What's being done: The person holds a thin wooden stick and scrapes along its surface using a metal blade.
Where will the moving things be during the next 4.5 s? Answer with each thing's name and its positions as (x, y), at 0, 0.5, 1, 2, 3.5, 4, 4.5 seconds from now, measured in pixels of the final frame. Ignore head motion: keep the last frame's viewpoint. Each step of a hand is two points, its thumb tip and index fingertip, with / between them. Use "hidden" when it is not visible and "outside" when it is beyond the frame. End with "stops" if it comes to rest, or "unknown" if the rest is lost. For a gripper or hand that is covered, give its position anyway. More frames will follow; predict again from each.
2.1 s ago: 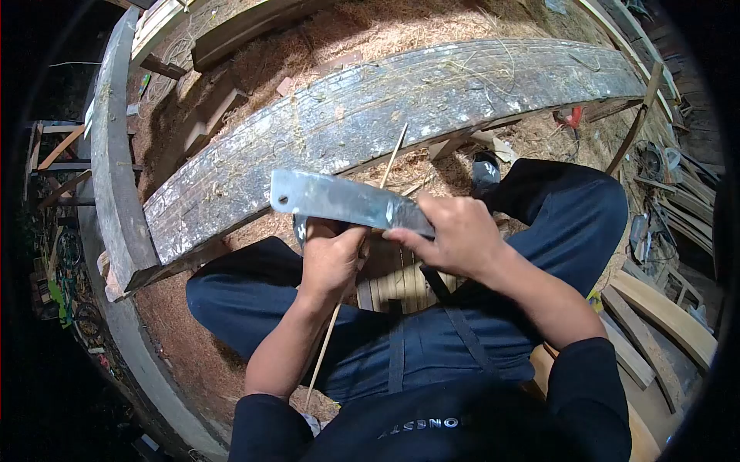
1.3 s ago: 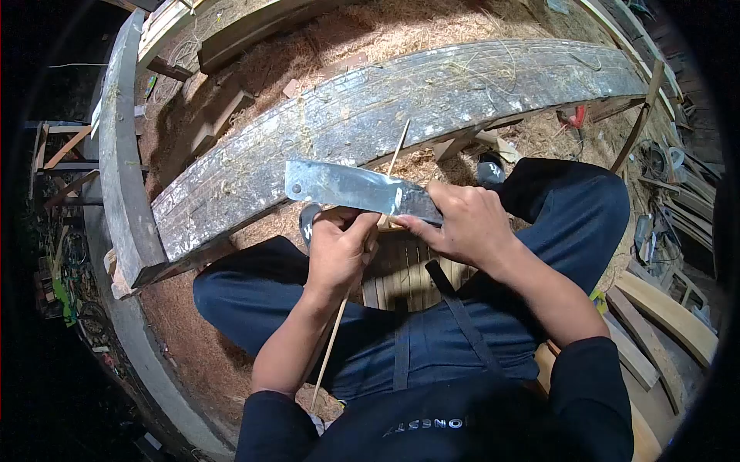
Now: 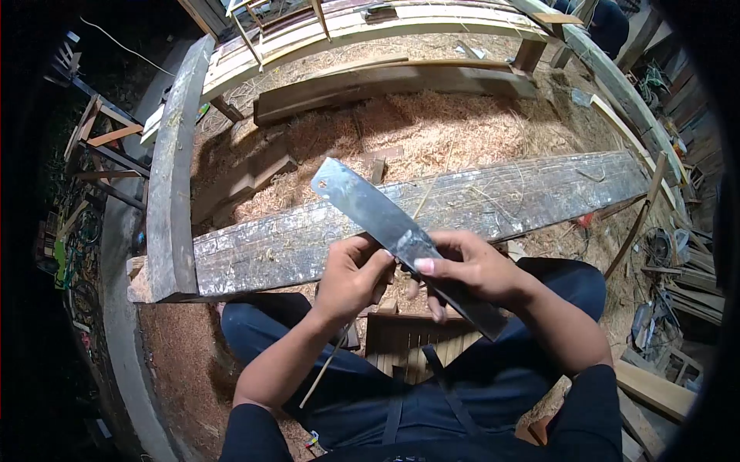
metal cleaver blade with dark handle: (399, 237) (393, 247) (391, 265) (399, 278) (407, 265) (411, 274) (416, 259)
thin wooden stick: (364, 295) (377, 287) (382, 307) (382, 312) (381, 310) (389, 313) (391, 311)
left hand: (390, 249)/(398, 257) (390, 272)/(393, 267) (405, 291)/(410, 273) (402, 298)/(409, 290) (400, 290)/(404, 290) (407, 295)/(412, 290) (408, 293)/(410, 290)
right hand: (421, 261)/(409, 270) (422, 263)/(413, 286) (418, 272)/(410, 305) (428, 275)/(424, 301) (430, 267)/(426, 281) (432, 275)/(426, 287) (439, 264)/(433, 276)

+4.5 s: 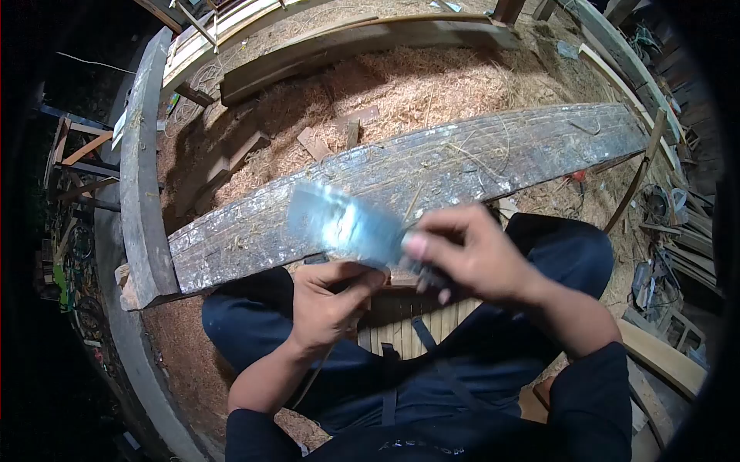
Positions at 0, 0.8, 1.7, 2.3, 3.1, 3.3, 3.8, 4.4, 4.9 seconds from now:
metal cleaver blade with dark handle: (379, 238) (381, 234) (379, 238) (401, 197) (375, 268) (377, 259) (472, 164) (429, 188) (402, 225)
thin wooden stick: (360, 297) (358, 294) (361, 299) (357, 302) (359, 311) (359, 313) (351, 306) (359, 311) (363, 309)
left hand: (377, 275)/(380, 271) (377, 272)/(381, 267) (369, 271)/(379, 271) (370, 279)/(376, 289) (363, 260)/(374, 277) (376, 267)/(393, 265) (368, 258)/(385, 260) (380, 247)/(400, 251) (383, 246)/(401, 255)
right hand: (406, 242)/(402, 256) (406, 238)/(406, 254) (404, 244)/(403, 257) (426, 208)/(418, 227) (400, 254)/(402, 264) (398, 260)/(400, 273) (470, 146)/(460, 163) (428, 220)/(431, 164) (425, 253)/(413, 219)

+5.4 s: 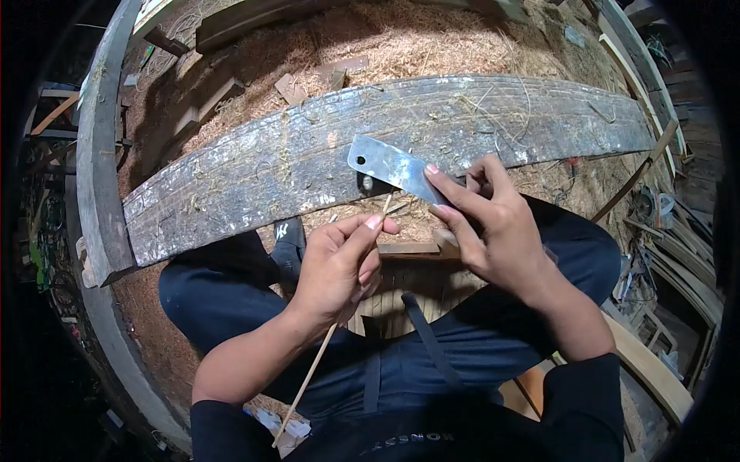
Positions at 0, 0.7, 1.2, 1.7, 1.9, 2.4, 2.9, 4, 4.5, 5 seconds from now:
metal cleaver blade with dark handle: (419, 178) (420, 185) (412, 202) (421, 187) (413, 192) (424, 177) (406, 195) (415, 176) (398, 191) (405, 171)
right hand: (441, 221)/(427, 181) (449, 218)/(443, 178) (443, 235)/(436, 195) (443, 225)/(437, 184) (439, 233)/(427, 195) (447, 217)/(440, 179) (443, 221)/(434, 182) (432, 227)/(423, 189) (432, 219)/(422, 178) (423, 217)/(414, 176)

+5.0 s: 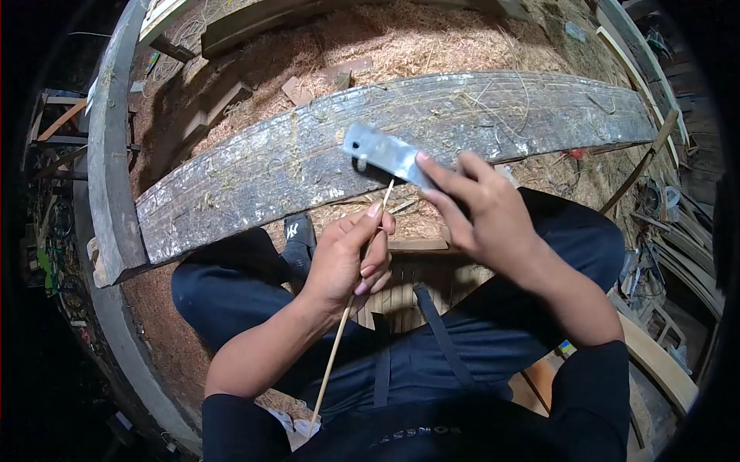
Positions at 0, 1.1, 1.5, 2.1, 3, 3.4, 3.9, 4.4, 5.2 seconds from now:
metal cleaver blade with dark handle: (409, 163) (386, 166) (388, 170) (398, 164) (402, 147) (492, 105) (473, 108) (486, 103) (423, 155)
thin wooden stick: hidden (351, 289) (354, 291) (352, 292) (350, 295) (356, 281) (360, 278) (363, 275) (354, 262)
right hand: (428, 206)/(418, 167) (412, 199)/(403, 162) (413, 207)/(405, 169) (416, 213)/(406, 175) (427, 183)/(421, 141) (467, 112)/(463, 137) (438, 127)/(438, 155) (448, 118)/(448, 143) (421, 186)/(445, 131)

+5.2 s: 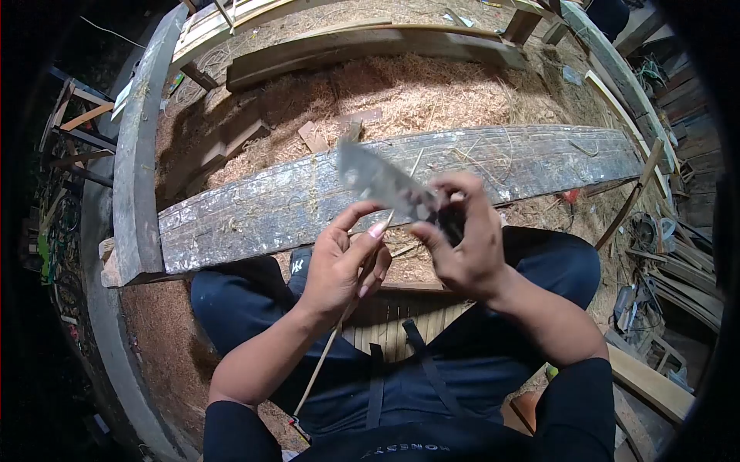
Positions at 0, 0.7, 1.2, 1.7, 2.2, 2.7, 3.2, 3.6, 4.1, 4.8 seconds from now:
metal cleaver blade with dark handle: (414, 200) (385, 227) (391, 211) (390, 212) (386, 213) (401, 175) (383, 207) (371, 238) (385, 216) (383, 217)
thin wooden stick: (357, 282) (361, 288) (362, 290) (363, 290) (360, 294) stops
left hand: (380, 225)/(393, 219) (380, 243)/(381, 228) (384, 250)/(388, 231) (380, 246)/(387, 226) (377, 244)/(382, 226) (376, 243)/(389, 220) (373, 245)/(386, 228) (370, 242)/(384, 222) (374, 247)/(388, 233) (374, 242)/(388, 235)
right hand: (411, 223)/(431, 182) (398, 246)/(417, 225) (402, 245)/(420, 224) (397, 243)/(420, 225) (395, 240)/(413, 220) (408, 203)/(428, 192) (392, 240)/(410, 222) (394, 245)/(413, 227) stops

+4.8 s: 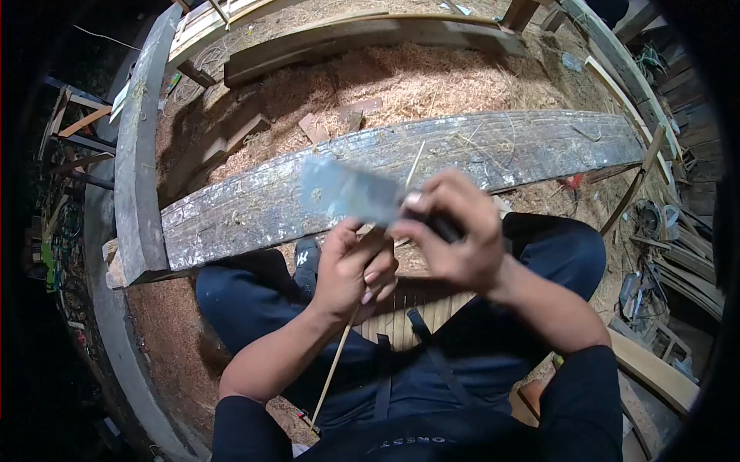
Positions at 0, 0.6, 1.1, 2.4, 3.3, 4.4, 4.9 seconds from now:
metal cleaver blade with dark handle: (387, 202) (381, 210) (380, 217) (406, 170) (442, 125) (384, 210) (384, 204)
left hand: (379, 228)/(393, 221) (377, 229)/(391, 222) (380, 232)/(395, 216) (378, 228)/(394, 218) (371, 219)/(389, 200) (376, 229)/(388, 234) (373, 228)/(388, 223)
right hand: (400, 232)/(419, 213) (403, 217)/(424, 202) (397, 227)/(420, 211) (403, 214)/(422, 199) (442, 147)/(460, 146) (394, 240)/(414, 222) (400, 229)/(425, 210)

